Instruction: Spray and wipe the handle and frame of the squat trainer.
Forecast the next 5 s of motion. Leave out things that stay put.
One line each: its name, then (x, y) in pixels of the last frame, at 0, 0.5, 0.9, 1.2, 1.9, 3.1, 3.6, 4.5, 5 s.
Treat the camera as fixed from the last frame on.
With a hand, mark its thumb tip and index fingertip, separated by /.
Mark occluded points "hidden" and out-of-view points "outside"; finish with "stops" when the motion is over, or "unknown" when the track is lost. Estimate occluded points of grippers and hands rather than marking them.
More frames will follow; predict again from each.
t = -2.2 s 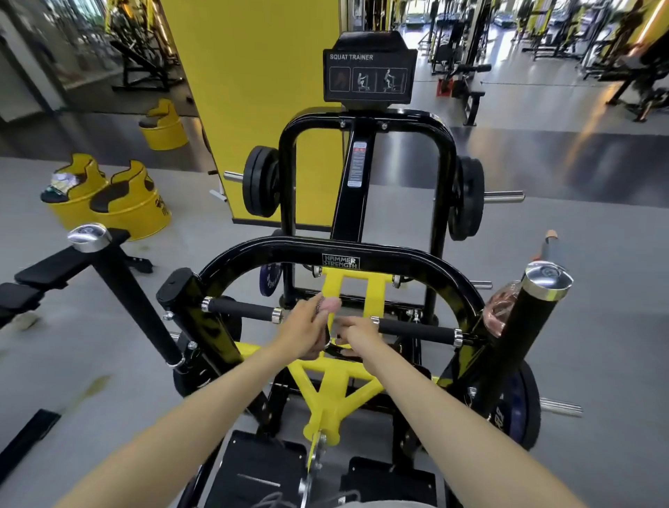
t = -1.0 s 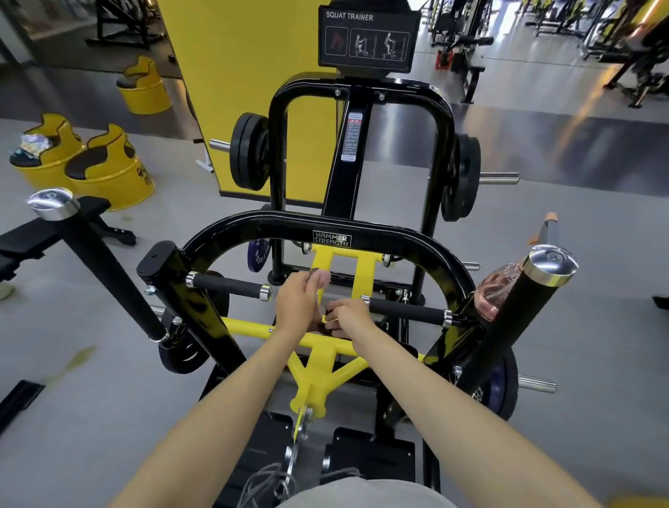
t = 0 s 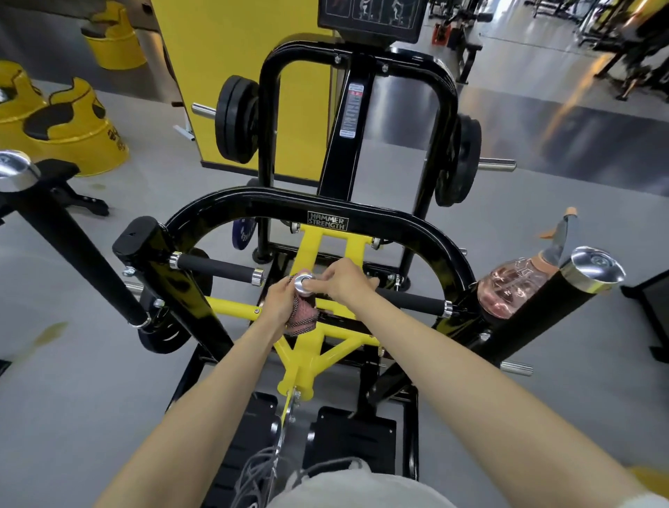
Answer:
pink cleaning cloth: (301, 314) (299, 321) (288, 299) (295, 299) (294, 327) (296, 274) (339, 270) (343, 292) (314, 302)
left hand: (300, 280)/(311, 282) (307, 293)/(311, 301) (330, 283)/(323, 296) (317, 269)/(323, 280) (287, 300)/(297, 309) (298, 251)/(310, 237) (334, 261)/(331, 244) (311, 236)/(314, 236) (310, 250)/(310, 255)
right hand: (298, 279)/(321, 289) (300, 276)/(324, 290) (304, 277)/(328, 286) (301, 279)/(330, 285) (298, 277)/(324, 278) (293, 243)/(291, 258) (338, 252)/(333, 249) (345, 273)/(348, 280) (321, 296)/(313, 296)

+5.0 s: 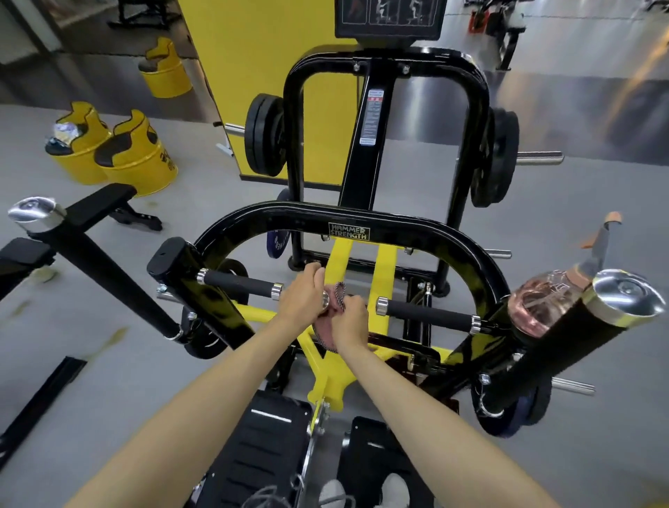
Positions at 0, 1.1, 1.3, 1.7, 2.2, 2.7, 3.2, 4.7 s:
pink cleaning cloth: (329, 317) (330, 331) (336, 309) (293, 303) (332, 330) (317, 298) (342, 371) (413, 343)
left hand: (322, 266)/(325, 271) (319, 268)/(324, 276) (308, 257)/(317, 273) (267, 272)/(289, 280) (276, 290)/(295, 301) (292, 296)/(311, 312) (354, 347)/(360, 362) (408, 356)/(410, 340)
right hand: (337, 311)/(328, 312) (331, 311)/(329, 299) (340, 288)/(337, 291) (312, 302)/(304, 291) (344, 369)/(334, 332) (327, 297)/(321, 279) (340, 358)/(335, 355) (431, 369)/(430, 349)

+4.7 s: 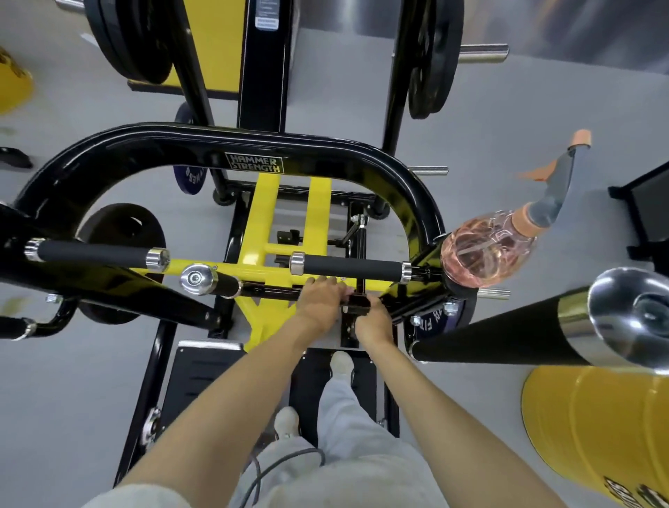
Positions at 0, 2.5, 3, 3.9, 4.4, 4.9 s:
pink cleaning cloth: (343, 292) (366, 293) (338, 287) (282, 298) (244, 306) (248, 306)
left hand: (338, 308)/(339, 289) (368, 289)/(367, 294) (330, 297)/(337, 291) (230, 356)/(240, 327) (224, 289)/(237, 283) (219, 283)/(230, 276)
right hand: (362, 319)/(361, 295) (398, 308)/(387, 310) (371, 292)/(366, 292) (325, 294)/(340, 284) (332, 292)/(341, 282) (327, 300)/(338, 285)

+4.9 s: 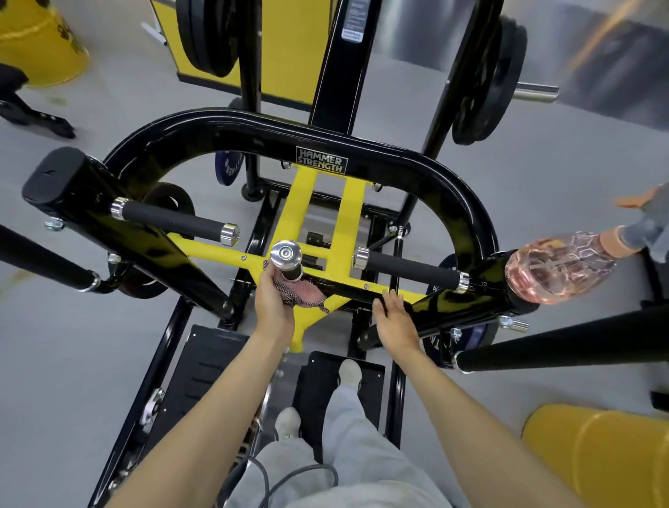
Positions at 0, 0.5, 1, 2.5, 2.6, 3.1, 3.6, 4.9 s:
pink cleaning cloth: (301, 293) (320, 291) (388, 311) (395, 324) (392, 322) (340, 287) (303, 284) (301, 235)
left hand: (278, 267)/(288, 262) (307, 266)/(317, 275) (374, 295)/(393, 295) (397, 321)/(412, 319) (392, 316)/(411, 315) (325, 299)/(334, 279) (290, 283)/(289, 277) (296, 244)/(314, 247)
right hand: (376, 299)/(383, 287) (391, 312)/(387, 288) (414, 321)/(406, 297) (410, 310)/(413, 300) (404, 312)/(412, 296) (372, 319)/(390, 299) (369, 328)/(382, 299) (303, 277)/(292, 259)

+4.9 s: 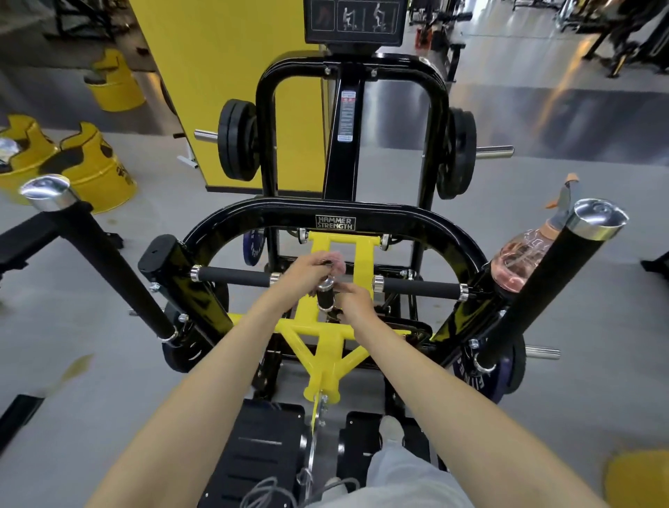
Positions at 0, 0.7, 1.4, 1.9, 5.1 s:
pink cleaning cloth: (332, 263) (339, 288) (441, 327) (443, 325) (535, 247)
left hand: (329, 271)/(342, 269) (320, 328)/(334, 324) (476, 266)/(462, 255) (553, 251)/(552, 229) unknown
right hand: (336, 299)/(326, 287) (351, 319)/(347, 304) (426, 318)/(429, 318) (433, 317)/(439, 313) (552, 276)/(530, 259)

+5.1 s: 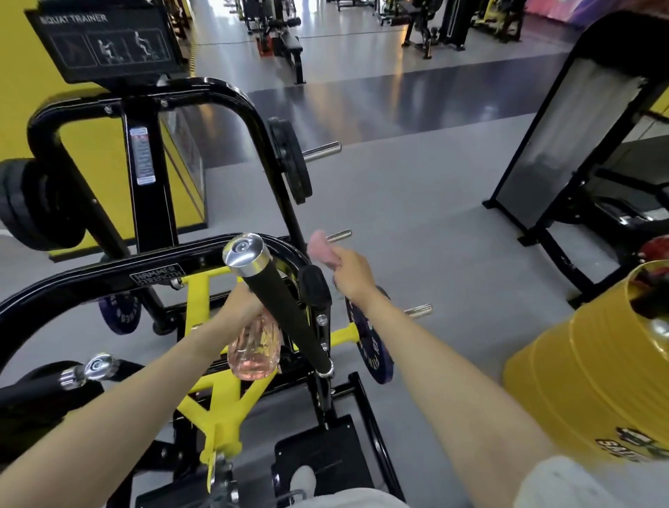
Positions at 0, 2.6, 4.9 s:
pink cleaning cloth: (323, 249) (327, 312) hidden
right hand: (342, 272)/(325, 261) (329, 310)/(325, 309) (320, 272)/(303, 273)

